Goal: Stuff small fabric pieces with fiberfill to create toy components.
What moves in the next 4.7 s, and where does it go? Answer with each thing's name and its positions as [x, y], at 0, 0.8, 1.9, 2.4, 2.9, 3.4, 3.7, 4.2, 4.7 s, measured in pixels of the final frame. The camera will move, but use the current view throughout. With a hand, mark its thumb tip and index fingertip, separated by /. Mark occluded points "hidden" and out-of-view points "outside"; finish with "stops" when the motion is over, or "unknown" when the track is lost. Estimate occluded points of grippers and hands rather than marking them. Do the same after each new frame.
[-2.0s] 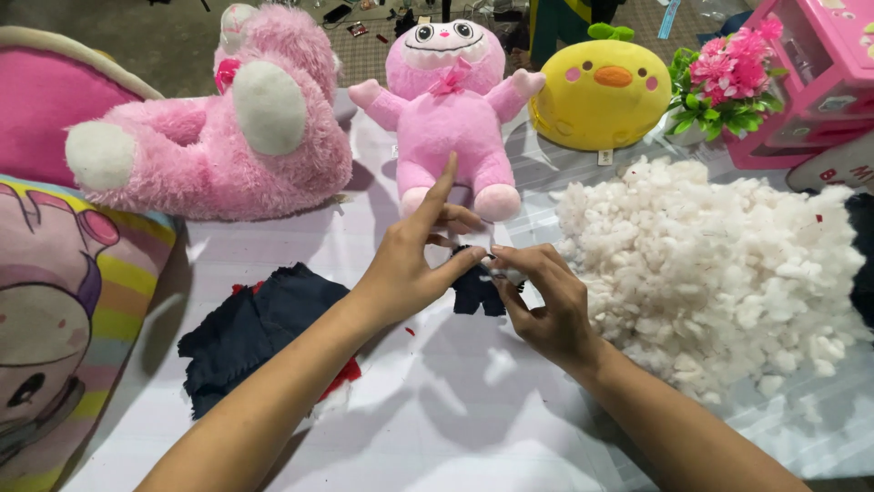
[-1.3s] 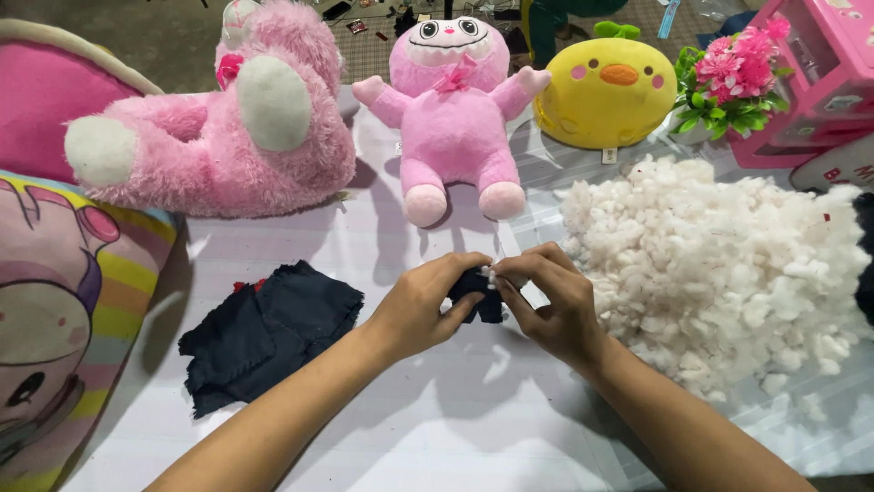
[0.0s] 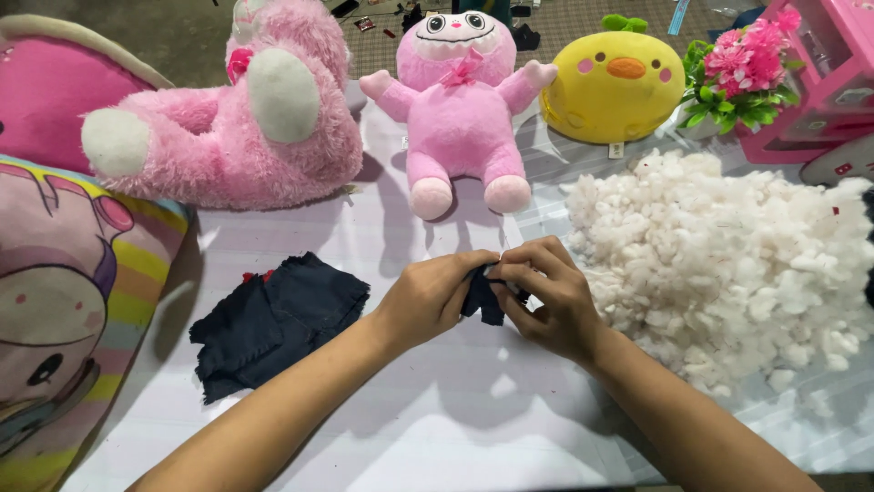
left hand: [472, 265]/[500, 253] [468, 273]/[495, 260] [472, 262]/[495, 254] [477, 267]/[500, 256] [482, 268]/[501, 254] [479, 269]/[503, 254] [478, 269]/[502, 253] [489, 210]/[483, 120] [490, 259]/[497, 247]

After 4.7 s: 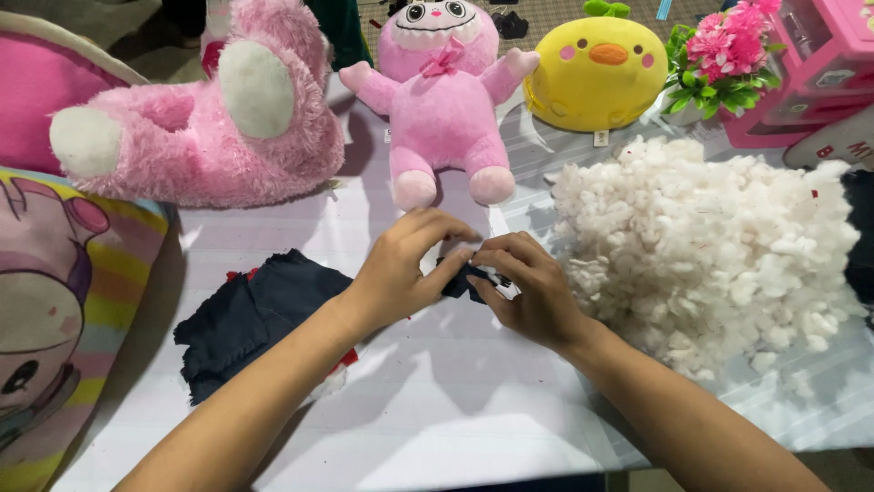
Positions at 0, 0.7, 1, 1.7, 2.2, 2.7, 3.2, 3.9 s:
small dark navy fabric piece: [468, 277] [466, 279] [461, 279] [471, 282] [468, 294] [466, 299] stops
small white fiberfill tuft: hidden hidden hidden [481, 266] [477, 273] [474, 281] stops
left hand: [472, 250]/[479, 237] [464, 279]/[472, 258] [457, 273]/[467, 269] [461, 279]/[470, 252] [454, 269]/[473, 253] [452, 276]/[475, 262] [449, 277]/[469, 272] [463, 289]/[466, 276]
right hand: [478, 275]/[472, 264] [478, 275]/[469, 266] [480, 279]/[467, 273] [486, 269]/[482, 260] [484, 275]/[470, 269] [482, 280]/[473, 288] [461, 302]/[463, 284] [465, 295]/[467, 283]

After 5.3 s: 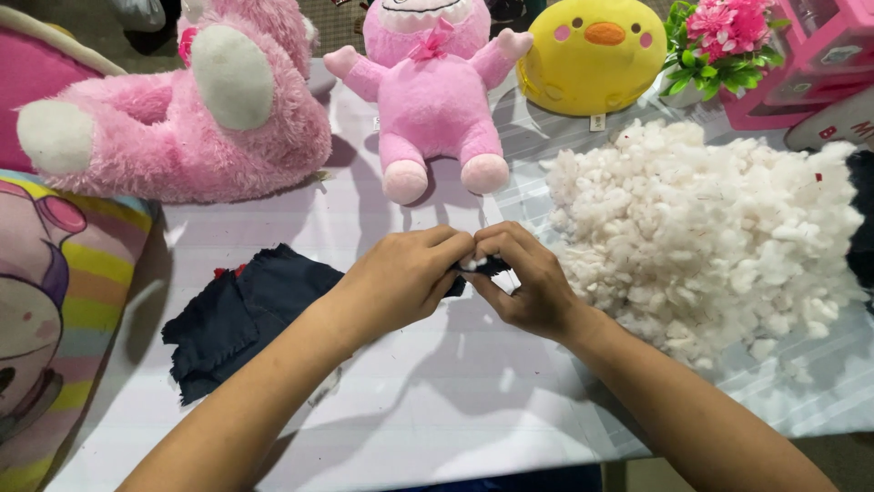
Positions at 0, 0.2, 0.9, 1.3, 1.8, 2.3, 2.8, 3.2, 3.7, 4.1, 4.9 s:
small dark navy fabric piece: [471, 273] [467, 270] [467, 285] [460, 282] [456, 277] [460, 273] [462, 274] [457, 281] [453, 281] [457, 280] [467, 280]
left hand: [452, 271]/[460, 265] [449, 267]/[461, 253] [464, 258]/[460, 261] [462, 261]/[465, 223] [450, 261]/[466, 252] [452, 259]/[469, 248] [452, 264]/[468, 251] [447, 265]/[466, 258] [451, 262]/[461, 254] [464, 261]/[476, 255] [458, 255]/[468, 247]
right hand: [468, 268]/[476, 264] [470, 266]/[473, 256] [474, 264]/[468, 259] [475, 267]/[466, 267] [468, 278]/[467, 274] [468, 273]/[465, 267] [460, 278]/[469, 273] [452, 289]/[467, 283] [457, 291]/[476, 282] [458, 288]/[486, 296] [477, 268]/[482, 266]

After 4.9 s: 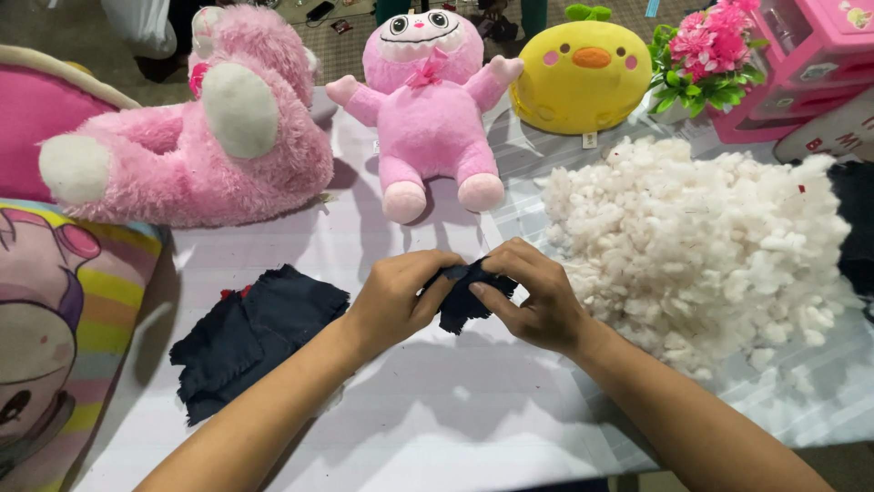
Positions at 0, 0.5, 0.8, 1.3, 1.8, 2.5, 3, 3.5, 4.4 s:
small dark navy fabric piece: [466, 294] [475, 299] [476, 297] [345, 267] [315, 378] [460, 329] [500, 333] [675, 311] [482, 352]
left hand: [457, 269]/[466, 262] [461, 284]/[464, 273] [456, 277]/[470, 268] [309, 237]/[326, 236] [286, 338]/[301, 347] [461, 289]/[450, 300] [504, 300]/[495, 304] [569, 405]/[600, 367] [483, 358]/[484, 344]
right hand: [475, 281]/[480, 280] [475, 281]/[472, 283] [481, 275]/[477, 276] [490, 264]/[487, 246] [493, 246]/[487, 233] [540, 261]/[516, 234] [522, 334]/[522, 252] [704, 331]/[695, 312] [501, 355]/[499, 344]

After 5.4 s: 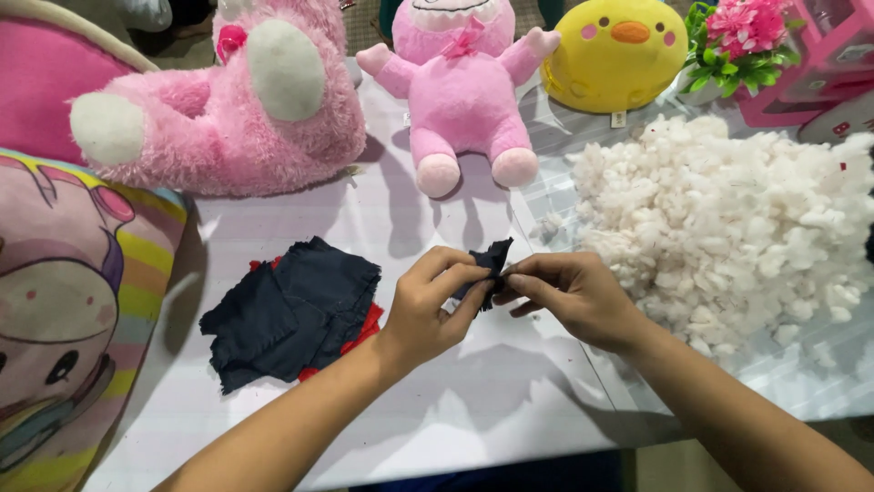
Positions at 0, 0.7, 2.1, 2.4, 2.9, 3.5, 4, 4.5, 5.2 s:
small dark navy fabric piece: [486, 271] [484, 301] [476, 276] [476, 281] stops
left hand: [486, 276]/[487, 274] [486, 295]/[480, 298] [484, 271]/[481, 274] [488, 273]/[486, 276] [488, 276]/[488, 281] [492, 277]/[490, 281] [490, 276]/[488, 279] [494, 281]/[491, 283] [491, 283]/[496, 276]
right hand: [510, 282]/[499, 287] [574, 269]/[571, 252] [496, 289]/[490, 286] [498, 290]/[495, 285] [495, 287]/[486, 289] [497, 295]/[491, 292] [495, 285]/[492, 282] [495, 291]/[494, 290] [496, 290]/[491, 266]

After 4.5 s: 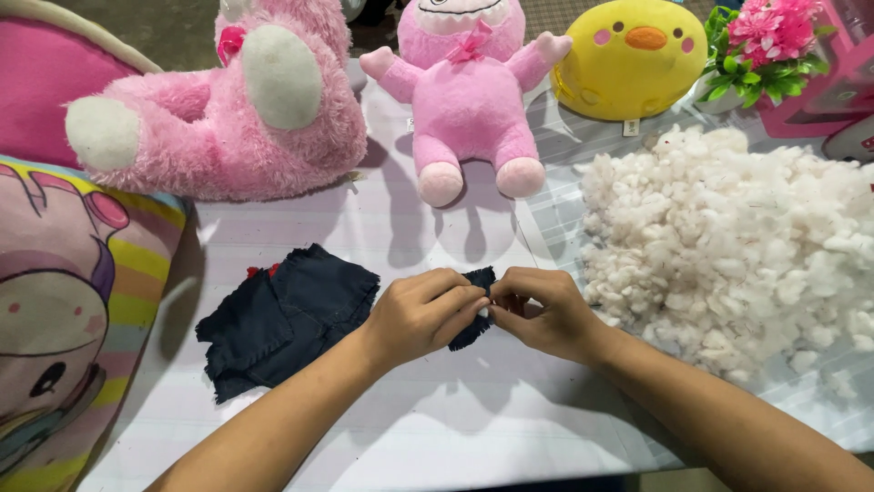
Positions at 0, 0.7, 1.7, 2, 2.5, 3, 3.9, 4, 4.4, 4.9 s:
small dark navy fabric piece: [471, 305] [472, 301] [472, 301] [470, 306] [471, 302] [475, 310] [463, 287] stops
left hand: [485, 298]/[482, 300] [482, 300]/[487, 293] [481, 292]/[484, 289] [479, 292]/[483, 289] [481, 294]/[486, 276] [488, 312]/[484, 298] [469, 281]/[473, 274] stops
right hand: [488, 306]/[486, 306] [489, 305]/[484, 281] [486, 292]/[481, 289] [489, 302]/[476, 303] [494, 303]/[491, 306] [559, 239]/[558, 219] [522, 287]/[503, 279] [524, 298]/[499, 292] [543, 344]/[508, 324] [523, 283]/[523, 284]

